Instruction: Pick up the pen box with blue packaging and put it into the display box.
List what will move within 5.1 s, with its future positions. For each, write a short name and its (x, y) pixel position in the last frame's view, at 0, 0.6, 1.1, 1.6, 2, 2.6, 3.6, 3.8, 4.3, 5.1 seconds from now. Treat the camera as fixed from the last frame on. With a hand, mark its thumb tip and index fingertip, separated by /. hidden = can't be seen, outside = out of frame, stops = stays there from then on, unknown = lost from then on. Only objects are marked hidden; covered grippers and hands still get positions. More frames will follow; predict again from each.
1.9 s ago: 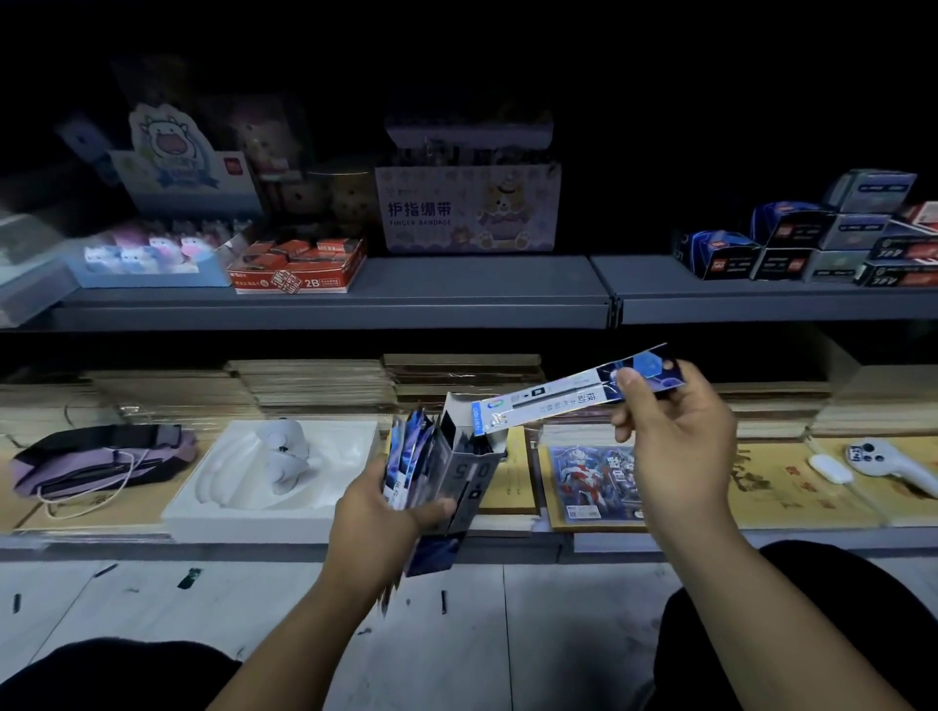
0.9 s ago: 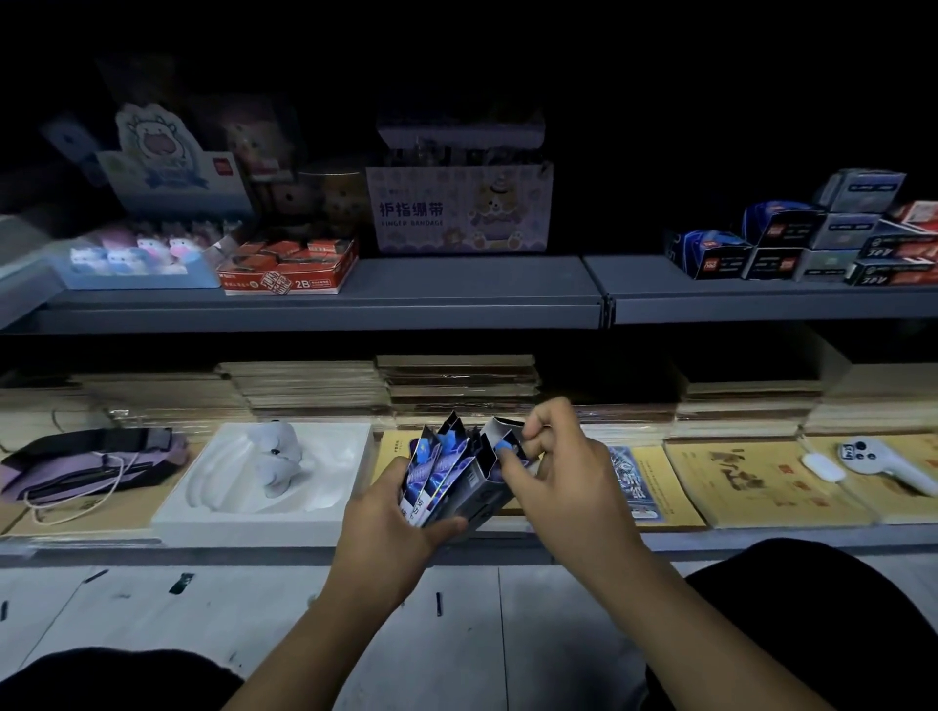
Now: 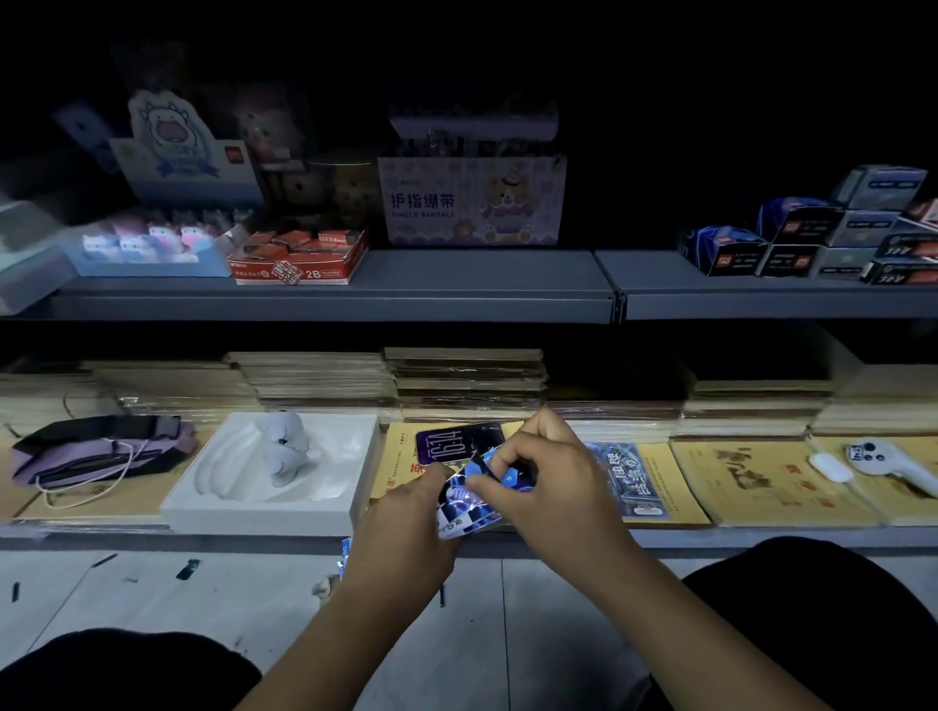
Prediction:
small dark open pen refill box: (498, 489) (503, 498) (494, 491) (462, 462) (474, 465) (481, 474) (506, 474) (501, 495) (501, 483) (469, 476)
bunch of blue and white pen refill packs: (463, 506) (472, 498) (465, 477) (410, 452) (421, 457) (438, 461) (459, 498) (467, 491) (460, 487) (408, 464)
blue and white pen refill pack: (472, 485) (472, 462) (494, 444) (581, 384) (541, 412) hidden hidden hidden hidden hidden
blue and white pen refill pack: hidden hidden hidden hidden hidden hidden (463, 473) (476, 458) (508, 434) (597, 381)
left hand: (475, 524)/(456, 486) (464, 508)/(452, 478) (466, 499)/(451, 463) (450, 490)/(424, 457) (463, 499)/(431, 459) (476, 503)/(443, 459) (468, 518)/(453, 481) (469, 514)/(450, 476) (462, 509)/(445, 470) (460, 499)/(431, 455)
right hand: (469, 477)/(498, 482) (503, 427)/(511, 453) (532, 409)/(530, 437) (635, 366)/(625, 383) (585, 389)/(584, 411) (508, 441)/(516, 431) (474, 464)/(496, 471) (516, 429)/(527, 450) (514, 424)/(522, 447) (594, 388)/(594, 413)

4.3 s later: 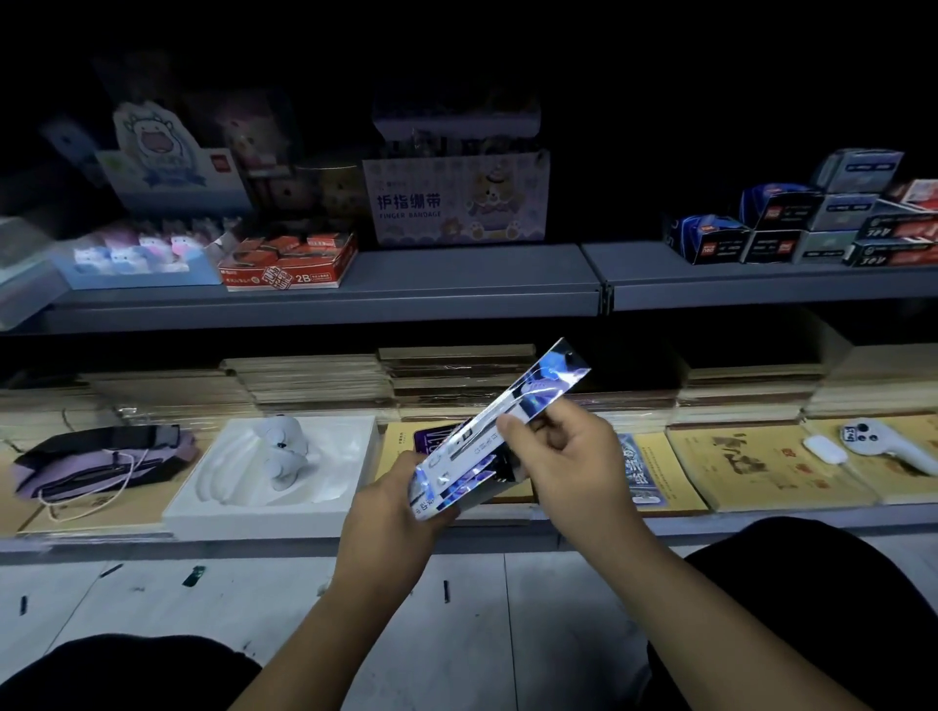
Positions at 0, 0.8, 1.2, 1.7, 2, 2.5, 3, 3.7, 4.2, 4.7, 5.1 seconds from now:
small dark open pen refill box: (495, 475) (463, 469) (466, 471) (471, 470) (476, 470) (475, 466) (481, 474) (474, 489) (492, 482) (482, 485) (465, 464)
bunch of blue and white pen refill packs: (454, 481) (402, 460) (411, 457) (422, 458) (427, 458) (430, 459) (440, 463) (443, 472) (459, 475) (448, 454) (414, 461)
blue and white pen refill pack: (498, 427) (583, 370) (544, 392) (506, 422) (491, 438) hidden hidden hidden hidden hidden hidden
blue and white pen refill pack: hidden hidden hidden hidden hidden hidden hidden (448, 459) (465, 450) (485, 441) (593, 373)
left hand: (458, 502)/(439, 465) (455, 493)/(425, 450) (461, 497)/(429, 454) (467, 500)/(435, 454) (472, 497)/(436, 452) (471, 501)/(440, 456) (472, 503)/(439, 465) (466, 505)/(440, 461) (469, 499)/(444, 464) (465, 493)/(443, 458) (456, 492)/(434, 453)
right hand: (504, 417)/(513, 439) (580, 377)/(581, 402) (539, 402)/(542, 421) (488, 438)/(519, 463) (510, 425)/(512, 421) (498, 439)/(486, 433) (506, 445)/(489, 443) (474, 439)/(485, 454) (509, 414)/(519, 427) (488, 422)/(490, 441) (607, 357)/(609, 387)

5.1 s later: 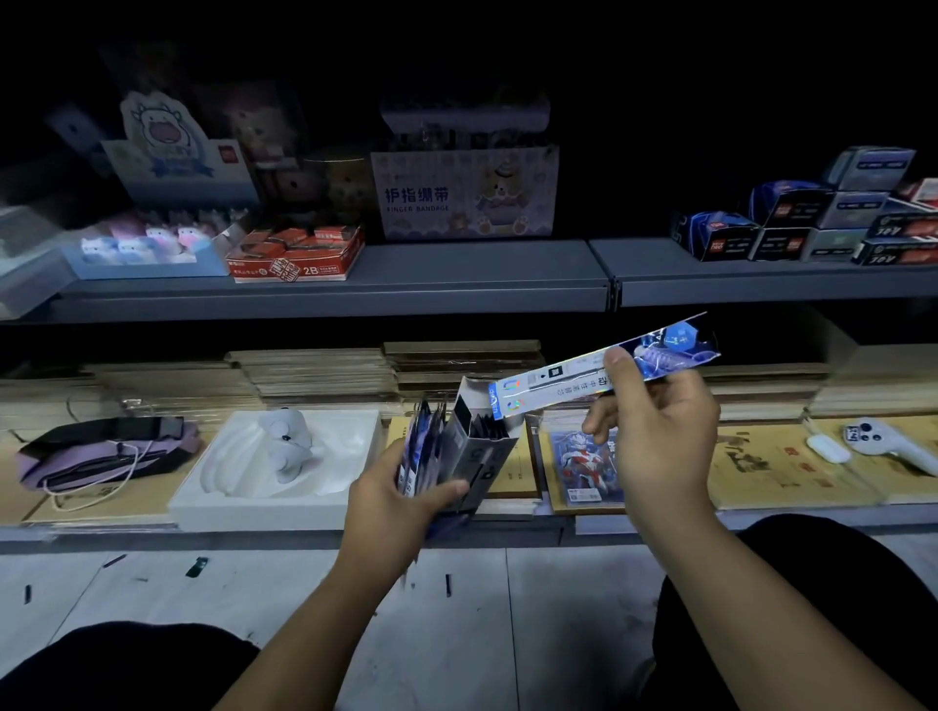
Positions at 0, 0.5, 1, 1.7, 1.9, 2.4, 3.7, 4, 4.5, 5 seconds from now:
small dark open pen refill box: (472, 459) (476, 458) (478, 460) (483, 453) (480, 452) (491, 451) (492, 464) (482, 485) hidden hidden
bunch of blue and white pen refill packs: (421, 454) (421, 456) (433, 455) (436, 453) (433, 451) (445, 455) (457, 463) (454, 483) (462, 478) (463, 475)
blue and white pen refill pack: (602, 368) (585, 379) (568, 388) (576, 386) (579, 381) (541, 407) hidden hidden hidden hidden
blue and white pen refill pack: hidden hidden hidden hidden hidden hidden hidden (457, 465) (469, 461) (477, 454)
left hand: (463, 486)/(441, 447) (466, 486)/(446, 449) (469, 483)/(451, 448) (470, 479)/(451, 440) (468, 474)/(446, 437) (478, 480)/(458, 442) (477, 490)/(457, 443) (476, 496)/(462, 455) (471, 492)/(465, 452) (467, 490)/(455, 445)
right hand: (617, 353)/(619, 383) (599, 365)/(597, 392) (578, 376)/(582, 396) (594, 368)/(597, 394) (596, 366)/(594, 395) (526, 404)/(545, 424) (520, 428)/(509, 430) (479, 449)/(483, 447) (487, 441)/(501, 466) (495, 427)/(514, 444)

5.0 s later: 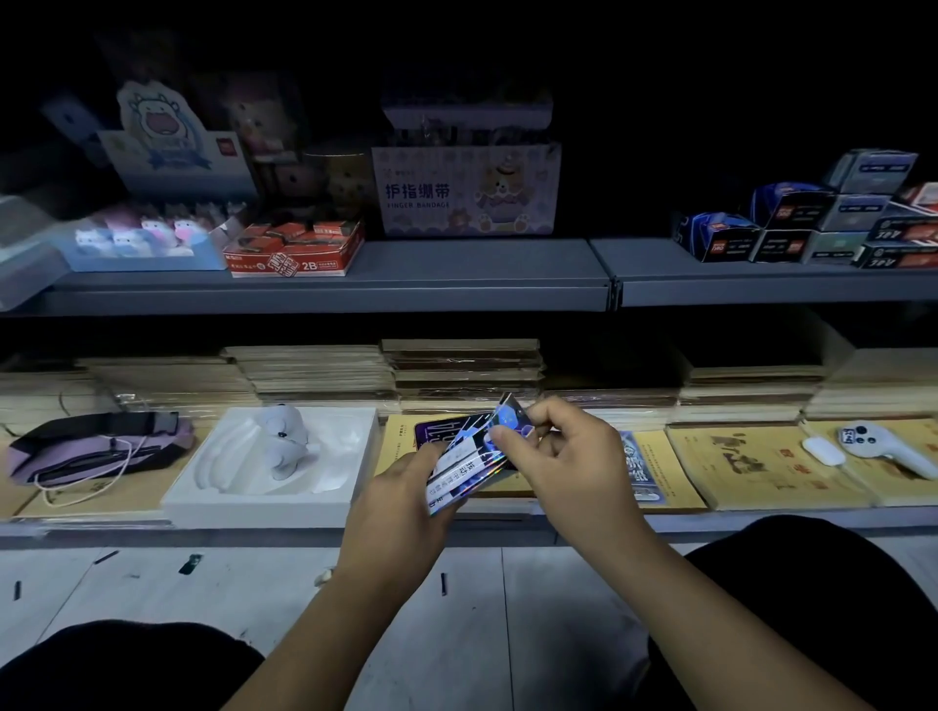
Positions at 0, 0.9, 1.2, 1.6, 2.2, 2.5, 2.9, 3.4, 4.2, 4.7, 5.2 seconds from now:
small dark open pen refill box: hidden (496, 449) (466, 452) (477, 453) (493, 457) (496, 465) (502, 466) (498, 471) (487, 488) (498, 465) (488, 458)
bunch of blue and white pen refill packs: (462, 474) (449, 467) (418, 443) (432, 447) (452, 457) (460, 469) (465, 470) (466, 471) (456, 483) (448, 467) (445, 457)
blue and white pen refill pack: (476, 453) (526, 399) (581, 370) (539, 398) (514, 431) hidden hidden hidden hidden hidden hidden
blue and white pen refill pack: hidden hidden hidden hidden (454, 426) (460, 438) (474, 442) (473, 443) (467, 455) (531, 415) (559, 389)
left hand: (465, 489)/(454, 443) (459, 482)/(440, 434) (453, 474)/(434, 438) (467, 482)/(445, 441) (476, 486)/(457, 442) (478, 493)/(457, 445) (481, 498)/(464, 452) (481, 497)/(463, 448) (474, 500)/(460, 453) (469, 490)/(451, 442) (472, 486)/(450, 452)
right hand: (495, 426)/(514, 443) (581, 376)/(564, 393) (632, 357)/(615, 374) (571, 382)/(563, 384) (522, 430)/(519, 431) (521, 450)/(504, 476) (520, 465)/(500, 460) (526, 445)/(506, 448) (482, 438)/(492, 457) (565, 389)/(557, 396) (581, 379)/(571, 380)

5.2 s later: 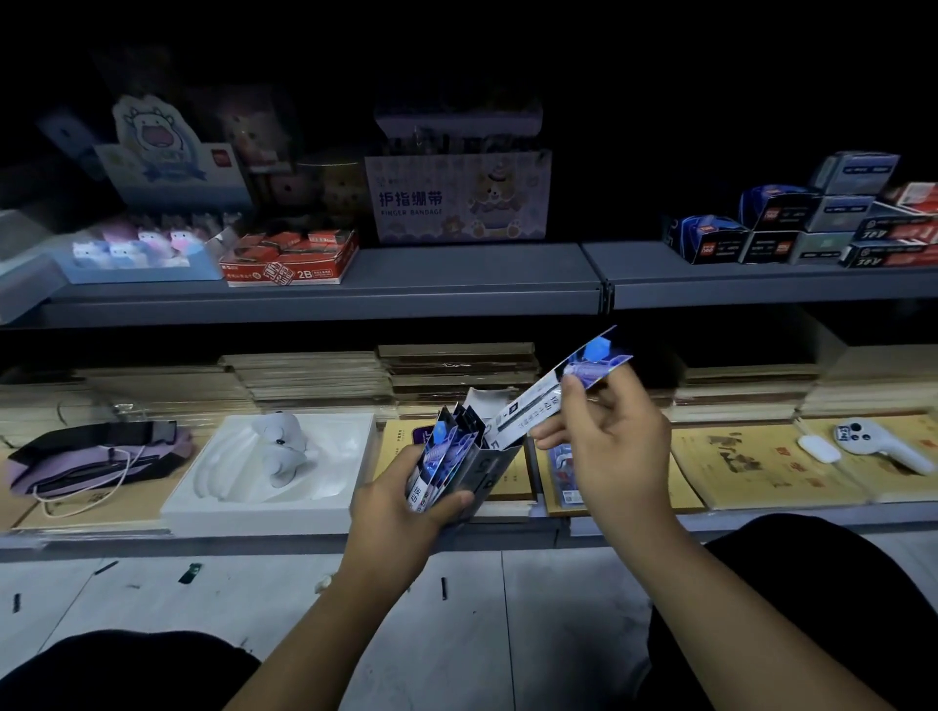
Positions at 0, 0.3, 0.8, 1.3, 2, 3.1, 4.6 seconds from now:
small dark open pen refill box: (484, 462) (482, 459) (494, 464) (502, 464) (504, 465) (499, 474) (467, 457)
bunch of blue and white pen refill packs: (441, 462) (442, 462) (456, 467) (464, 473) (467, 480) (467, 477) (422, 448)
blue and white pen refill pack: (551, 393) (518, 405) (515, 440) hidden hidden hidden hidden
blue and white pen refill pack: hidden hidden hidden hidden hidden (474, 455) (581, 378)
left hand: (469, 490)/(446, 456) (470, 489)/(450, 457) (472, 498)/(452, 454) (472, 503)/(458, 458) (478, 511)/(469, 463) (468, 498)/(457, 455) (455, 489)/(440, 453)
right hand: (573, 382)/(563, 384) (513, 416)/(512, 427) (527, 426)/(523, 437) (522, 443)/(515, 467) (523, 467)/(502, 474) (520, 413)/(508, 421) (608, 364)/(617, 362)

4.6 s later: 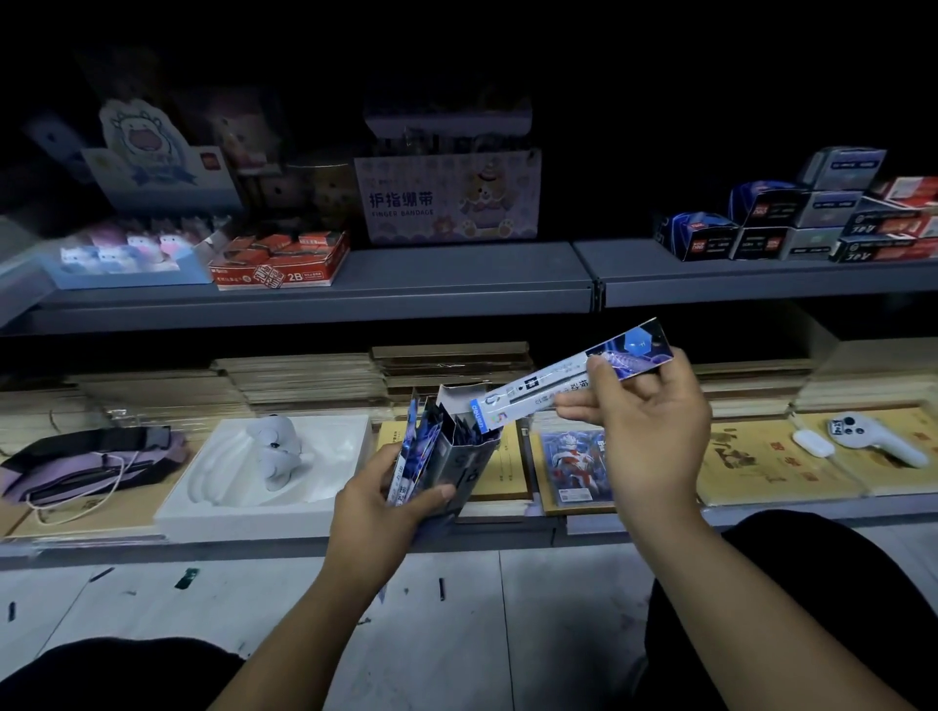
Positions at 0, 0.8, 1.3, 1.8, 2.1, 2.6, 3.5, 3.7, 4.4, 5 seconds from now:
small dark open pen refill box: (460, 457) (480, 456) (487, 458) (496, 461) (498, 460) (496, 469) (479, 481) (475, 484) (482, 468) (485, 466)
bunch of blue and white pen refill packs: (415, 449) (434, 458) (445, 461) (455, 472) (458, 475) (457, 472) (456, 496) (437, 483) (448, 470) (451, 469)
blue and white pen refill pack: (572, 377) (526, 413) (533, 426) hidden hidden hidden hidden hidden hidden hidden
blue and white pen refill pack: hidden hidden hidden hidden hidden hidden (495, 451) (523, 419) (533, 422) (523, 434)
left hand: (448, 490)/(433, 454) (464, 494)/(446, 455) (463, 497)/(446, 457) (465, 507)/(457, 462) (466, 504)/(458, 461) (461, 503)/(450, 464) (461, 504)/(452, 458) (452, 498)/(435, 453) (470, 503)/(443, 454) (465, 500)/(444, 452)
right hand: (599, 362)/(607, 360) (526, 404)/(533, 395) (528, 427)/(533, 441) (517, 459)/(492, 459) (521, 466)/(484, 469) (518, 432)/(511, 439) (482, 437)/(488, 465) (515, 407)/(510, 425) (500, 431)/(523, 461) (517, 443)/(514, 452)

